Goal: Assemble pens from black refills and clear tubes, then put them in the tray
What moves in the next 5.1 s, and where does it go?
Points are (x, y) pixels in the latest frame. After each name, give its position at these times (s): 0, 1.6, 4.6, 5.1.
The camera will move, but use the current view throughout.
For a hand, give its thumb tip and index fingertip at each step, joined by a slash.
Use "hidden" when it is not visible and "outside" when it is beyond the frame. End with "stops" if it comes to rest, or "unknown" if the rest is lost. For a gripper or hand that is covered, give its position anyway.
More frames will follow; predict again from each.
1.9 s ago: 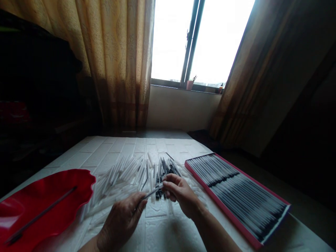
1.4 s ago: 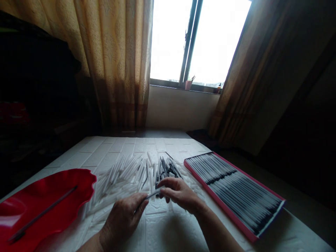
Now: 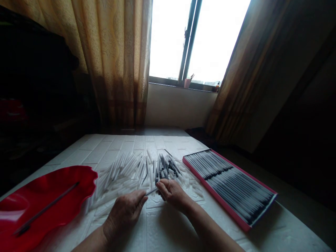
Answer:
clear pen with black refill: (150, 192) (233, 159) hidden hidden
pink tray of pens: (228, 184) (228, 184) (210, 177) (213, 173)
right hand: (154, 182)/(162, 195) (225, 151)/(226, 151) (209, 153)/(210, 152) (218, 147)/(219, 146)

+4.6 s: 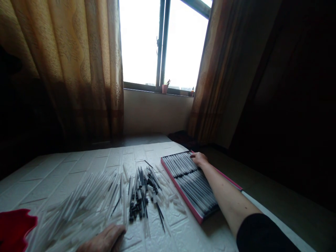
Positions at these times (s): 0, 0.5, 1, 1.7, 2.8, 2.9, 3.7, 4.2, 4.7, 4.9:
pink tray of pens: (193, 183) (195, 180) (200, 183) stops
clear pen tube: hidden hidden hidden hidden (129, 193) (132, 195) (119, 215) (112, 222) (105, 234) (100, 251)
right hand: (190, 157)/(191, 156) (197, 151)/(198, 150) (129, 209)/(120, 207) (148, 185)/(141, 183) (137, 210)/(132, 205) (140, 202)/(134, 200) (134, 221)/(133, 213) (133, 231)/(132, 233) (138, 206)/(137, 213) (151, 188)/(146, 187)

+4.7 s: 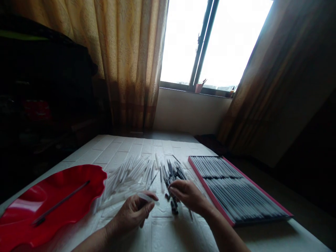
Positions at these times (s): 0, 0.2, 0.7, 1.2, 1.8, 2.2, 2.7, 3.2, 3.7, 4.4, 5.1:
clear pen tube: (148, 199) (145, 209) (145, 209) (149, 195) (150, 194) (152, 201) (153, 199) (149, 190) (148, 193) (150, 193) (152, 194)
black pen refill: hidden hidden hidden (182, 165) (177, 178) (169, 191) hidden hidden hidden hidden hidden
small black end plug: (152, 204) (152, 204) (152, 204) (152, 204) (152, 204) (152, 204) (152, 204) (152, 204) (151, 202) (169, 185) (167, 186)
left hand: (153, 202)/(156, 201) (153, 204)/(159, 191) (155, 204)/(160, 195) (150, 197)/(155, 185) (150, 198)/(154, 190) (152, 204)/(159, 196) (151, 204)/(158, 195) (148, 194)/(152, 190) (147, 193)/(151, 188) (148, 197)/(153, 191) (149, 200)/(155, 193)
right hand: (170, 189)/(169, 194) (181, 178)/(176, 177) (169, 185)/(170, 185) (187, 171)/(186, 172) (191, 168)/(190, 175) (184, 175)/(183, 181) (166, 186)/(164, 198) (164, 194)/(158, 179) (153, 203)/(151, 206) (171, 183)/(169, 184) (168, 185)/(167, 184)

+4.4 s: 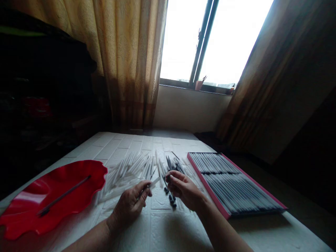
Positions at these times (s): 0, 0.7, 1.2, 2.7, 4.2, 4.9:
clear pen tube: (149, 187) (151, 188) (151, 187) (151, 188) (152, 190) (154, 193)
small black end plug: (167, 178) (165, 180) (164, 181) (163, 184) (163, 185) hidden
left hand: (147, 190)/(152, 185) (147, 193)/(153, 187) (147, 193)/(152, 186) (146, 193)/(152, 186) (148, 194)/(154, 190) (151, 197)/(158, 192)
right hand: (169, 177)/(167, 178) (166, 178)/(165, 179) (163, 181)/(165, 181) (163, 183)/(164, 181) (165, 185)/(164, 189) (163, 183)/(176, 196)

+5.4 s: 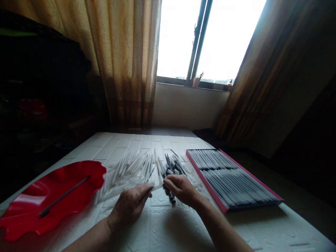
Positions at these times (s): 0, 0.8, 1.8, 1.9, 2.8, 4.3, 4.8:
right hand: (163, 180)/(167, 192) (163, 183)/(167, 195) (165, 185)/(165, 189) (165, 184)/(166, 190) (166, 187)/(163, 187) (162, 179)/(171, 194) (163, 181)/(167, 191)

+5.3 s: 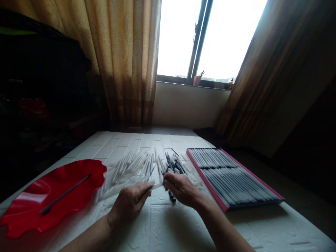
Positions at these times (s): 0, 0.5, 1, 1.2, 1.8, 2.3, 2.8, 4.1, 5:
clear pen tube: (153, 186) (153, 185) (153, 186) (154, 186) (155, 178) (148, 179) (143, 180) (146, 192) (151, 192)
left hand: (148, 190)/(155, 186) (149, 189)/(155, 184) (150, 191)/(155, 187) (149, 190)/(155, 186) (145, 185)/(146, 178) (142, 174)/(145, 175) (142, 171)/(142, 174) (152, 189)/(156, 191) (156, 193)/(158, 199)
right hand: (166, 182)/(166, 187) (163, 177)/(166, 192) (164, 182)/(167, 194) (164, 184)/(166, 192) (170, 177)/(172, 184) (161, 187)/(163, 192) (166, 179)/(164, 186) (196, 192)/(187, 192) (170, 179)/(169, 179)

